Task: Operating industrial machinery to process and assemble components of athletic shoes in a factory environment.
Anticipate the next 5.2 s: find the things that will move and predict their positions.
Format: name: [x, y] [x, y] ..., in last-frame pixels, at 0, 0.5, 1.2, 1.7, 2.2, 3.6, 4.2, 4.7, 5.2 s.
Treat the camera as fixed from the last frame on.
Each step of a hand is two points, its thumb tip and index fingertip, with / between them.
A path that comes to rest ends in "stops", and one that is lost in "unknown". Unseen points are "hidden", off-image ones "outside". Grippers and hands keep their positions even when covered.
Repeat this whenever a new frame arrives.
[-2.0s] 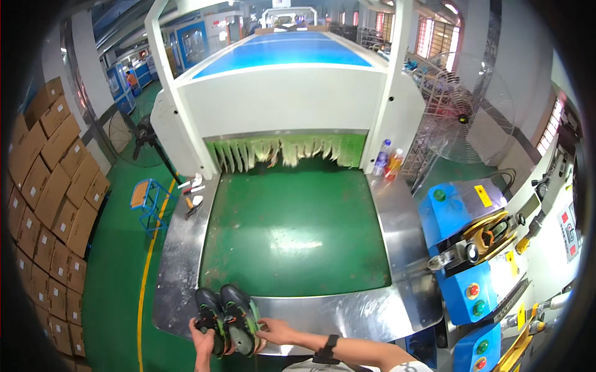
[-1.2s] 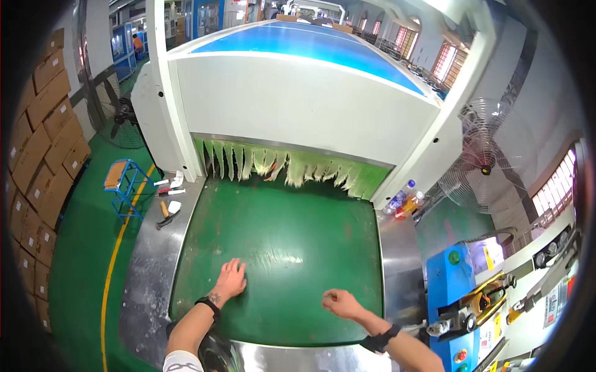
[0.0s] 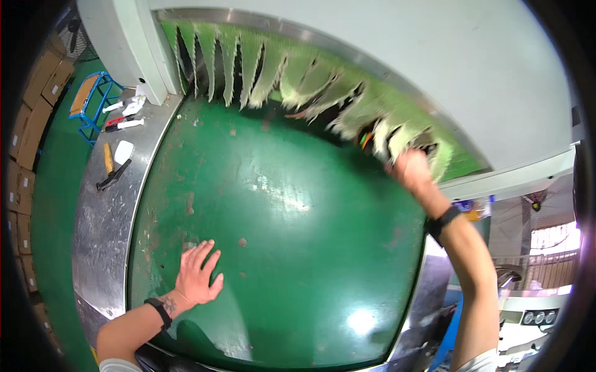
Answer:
black, green and orange sneaker: [382, 142] outside outside outside outside [484, 337] [492, 345] stops
black, green and orange sneaker: [486, 341] [486, 341] [486, 341] [487, 341] [504, 333] [360, 357] [371, 371] outside outside
left hand: [219, 277]/[216, 254] [304, 368]/outside outside [483, 347]/[498, 326] [504, 334]/[508, 324] outside/[340, 366] outside outside outside
right hand: [391, 169]/[397, 164] outside outside outside outside [486, 334]/[488, 338] outside/[479, 368] outside outside

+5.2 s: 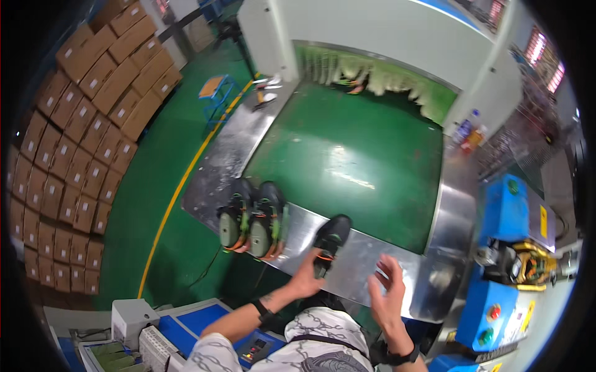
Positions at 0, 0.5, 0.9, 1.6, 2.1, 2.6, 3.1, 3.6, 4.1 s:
black, green and orange sneaker: [267, 220] [270, 214] [348, 210] outside [145, 368] [136, 365] outside hidden hidden
black, green and orange sneaker: [330, 244] [329, 250] [319, 302] outside outside outside outside hidden hidden
left hand: [321, 278]/[317, 249] [327, 300]/[326, 272] [305, 263]/[309, 240] outside outside outside outside [311, 317]/[318, 323] [321, 172]/[322, 160]
right hand: [364, 282]/[380, 259] [271, 226]/[283, 209] [358, 236]/[363, 223] outside [136, 354]/[126, 360] [127, 361]/[121, 363] [125, 368]/[116, 369] outside [371, 213]/[378, 210]

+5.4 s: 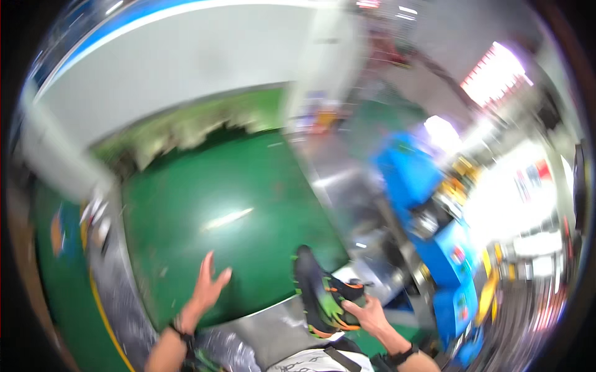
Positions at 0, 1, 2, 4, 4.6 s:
black, green and orange sneaker: [324, 296] [500, 316] [491, 291] [501, 292] [501, 292]
black adjustment handwheel: hidden [474, 337] [474, 337] [474, 332] [493, 328]
left hand: [229, 278]/[212, 258] [411, 344]/[414, 332] [389, 324]/[388, 317] [398, 323]/[396, 319] [389, 316]/[389, 310]
right hand: [342, 304]/[347, 296] [492, 324]/[492, 320] [485, 292]/[489, 289] [469, 320]/[468, 320] [473, 296]/[479, 289]

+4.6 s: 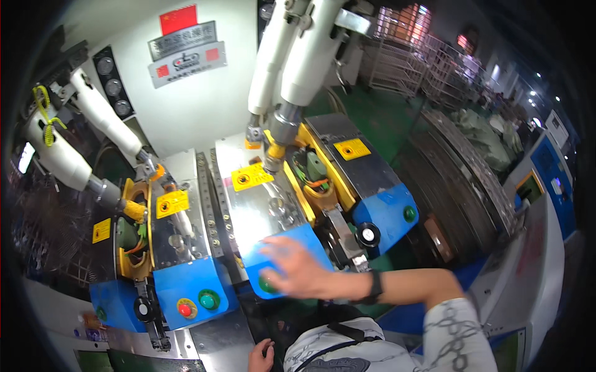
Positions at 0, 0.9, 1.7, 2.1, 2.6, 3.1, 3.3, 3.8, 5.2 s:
black, green and orange sneaker: [133, 234] [133, 234] [133, 234] [133, 234] [133, 234] [133, 234] [133, 234] [133, 234] [106, 317]
left hand: [271, 346]/[268, 339] outside outside outside outside outside outside outside [115, 354]/[98, 331]
right hand: [270, 274]/[267, 253] [326, 347]/[319, 341] [360, 354]/[354, 348] [359, 341]/[348, 330] [368, 339]/[351, 336] [360, 335]/[352, 334] [336, 328]/[330, 327] [329, 325]/[328, 324] [310, 324]/[308, 321]

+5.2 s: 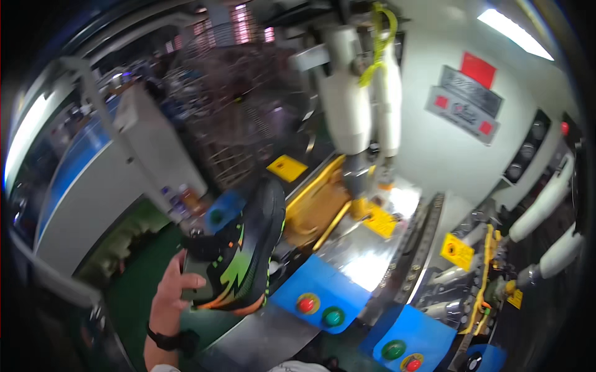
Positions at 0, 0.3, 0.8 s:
black, green and orange sneaker: [240, 251] outside outside
left hand: [207, 278]/[210, 244] outside outside
right hand: outside outside [246, 362]/[240, 355]

